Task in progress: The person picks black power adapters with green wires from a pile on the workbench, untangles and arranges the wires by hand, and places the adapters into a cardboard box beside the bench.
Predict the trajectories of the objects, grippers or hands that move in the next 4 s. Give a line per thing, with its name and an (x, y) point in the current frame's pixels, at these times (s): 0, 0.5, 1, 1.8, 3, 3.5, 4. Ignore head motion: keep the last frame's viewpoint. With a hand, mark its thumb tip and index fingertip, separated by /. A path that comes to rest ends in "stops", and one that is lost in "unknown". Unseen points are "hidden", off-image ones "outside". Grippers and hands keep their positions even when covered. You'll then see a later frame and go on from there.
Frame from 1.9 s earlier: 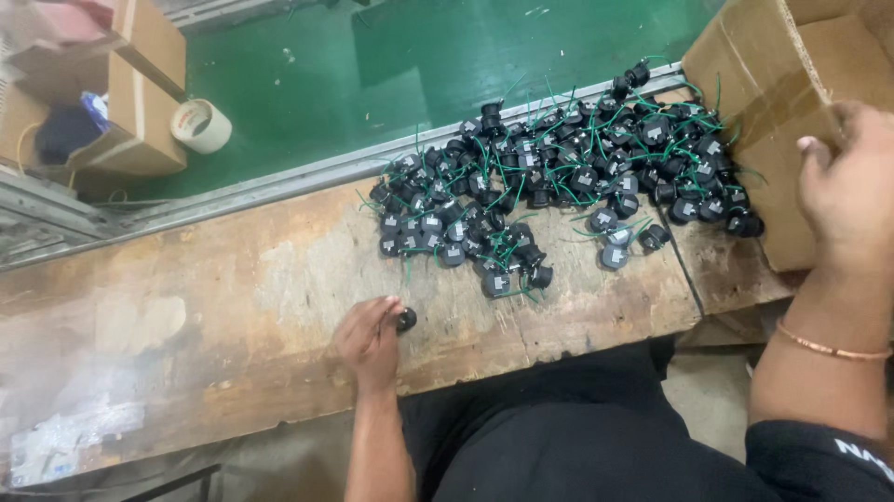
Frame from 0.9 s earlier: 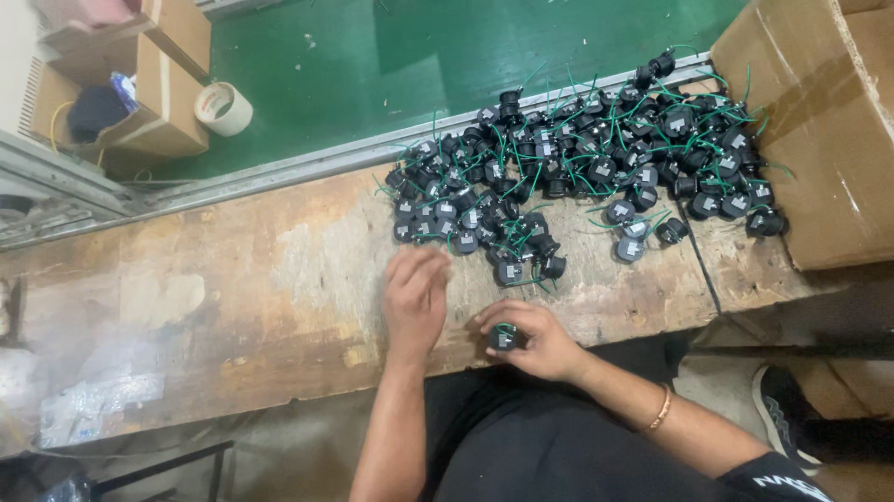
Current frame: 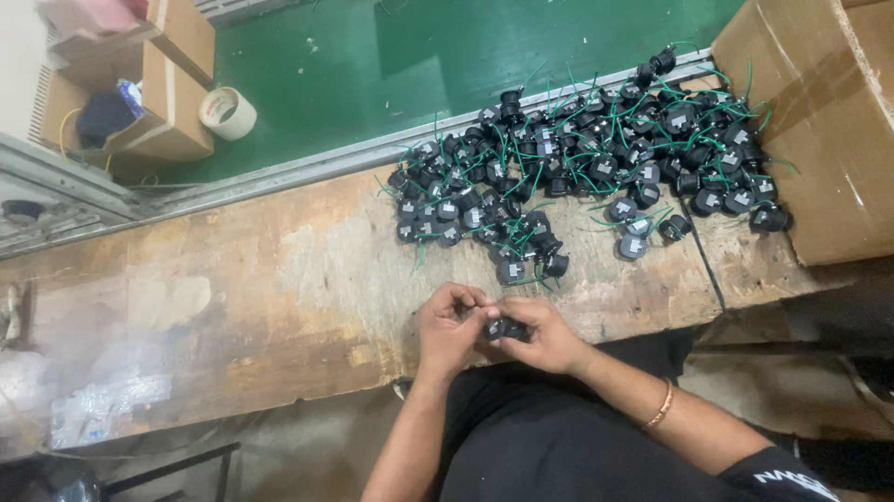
bunch of black adapters with green wires: (508, 329) (533, 292) (508, 316) (543, 299) (515, 282) (526, 287) (527, 287)
black adapter with green wire: hidden (400, 223) (400, 223) (400, 223) (424, 265) (499, 302) (507, 296)
left hand: (494, 306)/(475, 298) (471, 253)/(467, 246) (501, 319)/(492, 310) (491, 268)/(490, 257) (405, 270)/(389, 257) (492, 307)/(480, 299) (423, 247)/(410, 229)
right hand: (501, 344)/(491, 315) (513, 311)/(505, 275) (498, 332)/(496, 311) (525, 319)/(517, 273) (514, 299)/(498, 271) (511, 311)/(505, 279) (527, 301)/(517, 272)

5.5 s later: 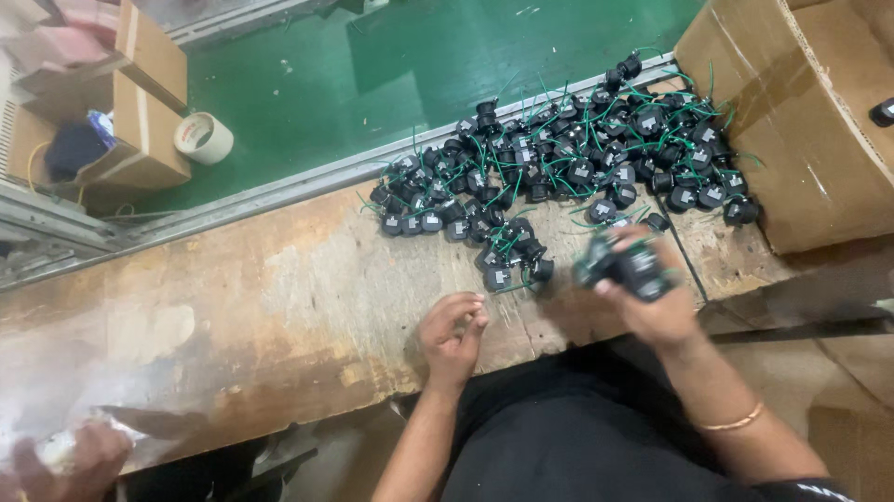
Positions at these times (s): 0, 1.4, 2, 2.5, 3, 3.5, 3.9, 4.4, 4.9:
bunch of black adapters with green wires: hidden hidden (473, 285) (543, 307) (522, 331) (526, 329) (551, 304) (548, 306) (536, 316)
left hand: (488, 312)/(479, 305) (512, 301)/(495, 263) (471, 289)/(466, 274) (522, 312)/(521, 305) (512, 308)/(513, 300) (507, 283)/(501, 279) (474, 253)/(475, 243) (539, 310)/(532, 303) (522, 312)/(510, 297)
right hand: (600, 291)/(621, 256) (569, 148)/(560, 109) (522, 329)/(510, 284) (522, 321)/(520, 308) (521, 347)/(516, 324) (519, 341)/(515, 320) (536, 317)/(529, 284) (530, 326)/(527, 302) (530, 332)/(518, 301)

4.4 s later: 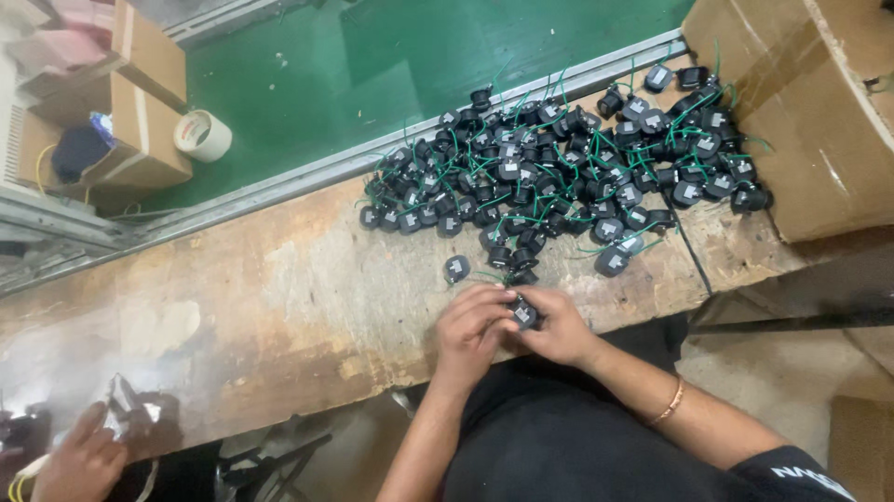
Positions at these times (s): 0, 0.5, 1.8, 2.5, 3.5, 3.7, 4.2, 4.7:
bunch of black adapters with green wires: (524, 314) (511, 323) (518, 313) (507, 321) (528, 301) (523, 317) (526, 324) (549, 277)
left hand: (512, 319)/(502, 312) (494, 321)/(480, 305) (499, 318)/(492, 306) (502, 324)/(489, 316) (485, 296)/(483, 288) (500, 289)/(502, 280) (504, 314)/(487, 300) (485, 269)/(482, 247)
right hand: (508, 333)/(505, 307) (508, 339)/(495, 306) (508, 335)/(502, 310) (497, 339)/(496, 312) (512, 327)/(503, 284) (507, 338)/(500, 300) (509, 340)/(501, 312) (555, 285)/(538, 259)

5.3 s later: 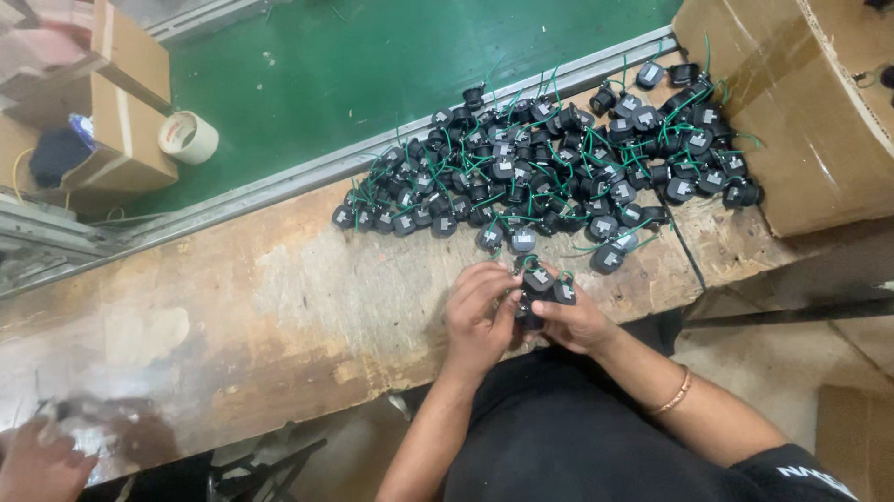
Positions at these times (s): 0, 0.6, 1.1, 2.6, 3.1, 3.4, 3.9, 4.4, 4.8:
bunch of black adapters with green wires: (542, 293) (542, 306) (553, 271) (542, 281) (520, 294) stops
left hand: (517, 292)/(516, 282) (497, 288)/(486, 290) (485, 279)/(491, 269) (485, 266)/(482, 258) (502, 277)/(496, 272) (492, 296)/(500, 279) (490, 291)/(491, 283) (504, 281)/(500, 275) (496, 297)/(506, 281)
right hand: (536, 305)/(520, 273) (539, 321)/(526, 295) (573, 280)/(558, 251) (552, 287)/(548, 252) (520, 313)/(501, 259) (521, 303)/(503, 257) (516, 313)/(500, 265) (523, 311)/(499, 258) (530, 302)/(507, 252)

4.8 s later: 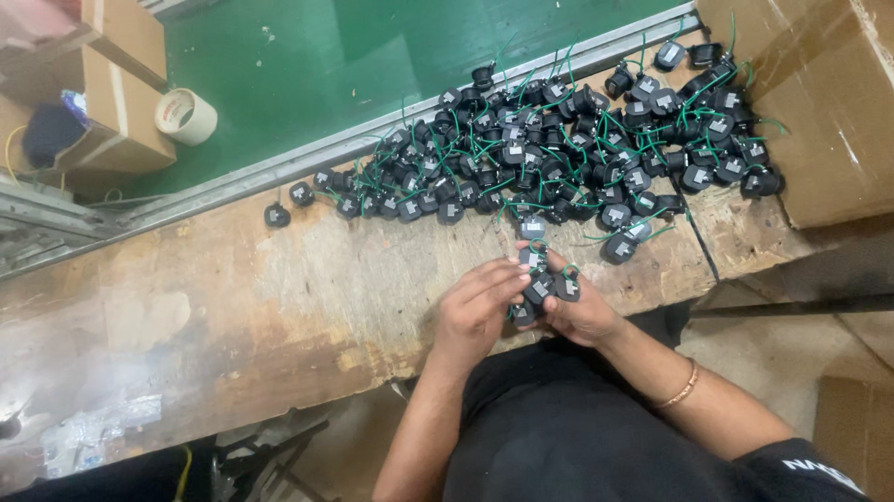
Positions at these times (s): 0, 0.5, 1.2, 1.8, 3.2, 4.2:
bunch of black adapters with green wires: (541, 289) (544, 288) (556, 270) hidden hidden hidden
bunch of black adapters with green wires: hidden hidden hidden hidden (468, 269) (509, 312)
left hand: (512, 293)/(525, 276) (531, 292)/(522, 287) (446, 283)/(441, 273) (461, 281)/(455, 273) (449, 274)/(442, 253) (498, 293)/(501, 285)
right hand: (550, 300)/(522, 243) (535, 321)/(525, 257) (543, 297)/(553, 234) (858, 74)/(875, 46) (499, 285)/(520, 205) (517, 330)/(504, 309)

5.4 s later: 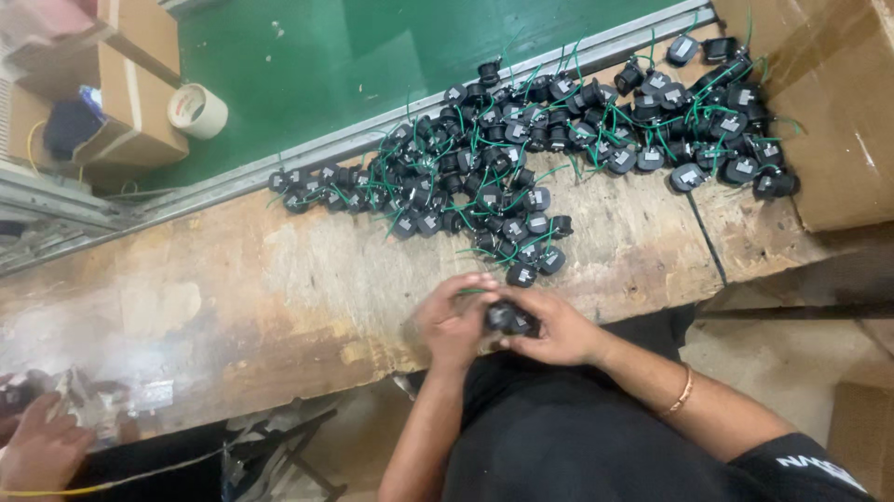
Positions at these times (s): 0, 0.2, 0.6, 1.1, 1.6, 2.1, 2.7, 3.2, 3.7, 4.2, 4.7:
bunch of black adapters with green wires: (511, 319) (519, 315) (508, 335) (521, 318) (518, 323) (510, 330) (526, 320) (537, 301) (523, 307) (545, 291) (548, 287)
black adapter with green wire: hidden hidden hidden hidden (469, 242) (469, 242) (470, 240) (486, 311) (510, 301) hidden hidden
black adapter with green wire: hidden hidden hidden hidden hidden hidden hidden (441, 216) (441, 216) (442, 227) (442, 238)
left hand: (487, 292)/(476, 276) (492, 292)/(493, 286) (510, 327)/(495, 312) (482, 262)/(481, 250) (506, 317)/(512, 307) (512, 328)/(490, 315) (481, 263)/(467, 232) (471, 302)/(444, 258) (504, 311)/(493, 303) (464, 228)/(456, 199) (430, 255)/(431, 251)
right hand: (511, 342)/(499, 290) (509, 332)/(501, 296) (502, 344)/(497, 323) (511, 329)/(496, 304) (497, 340)/(499, 307) (494, 351)/(497, 319) (499, 340)/(511, 317) (518, 331)/(512, 286) (506, 321)/(506, 289) (547, 311)/(531, 282) (548, 301)/(530, 268)

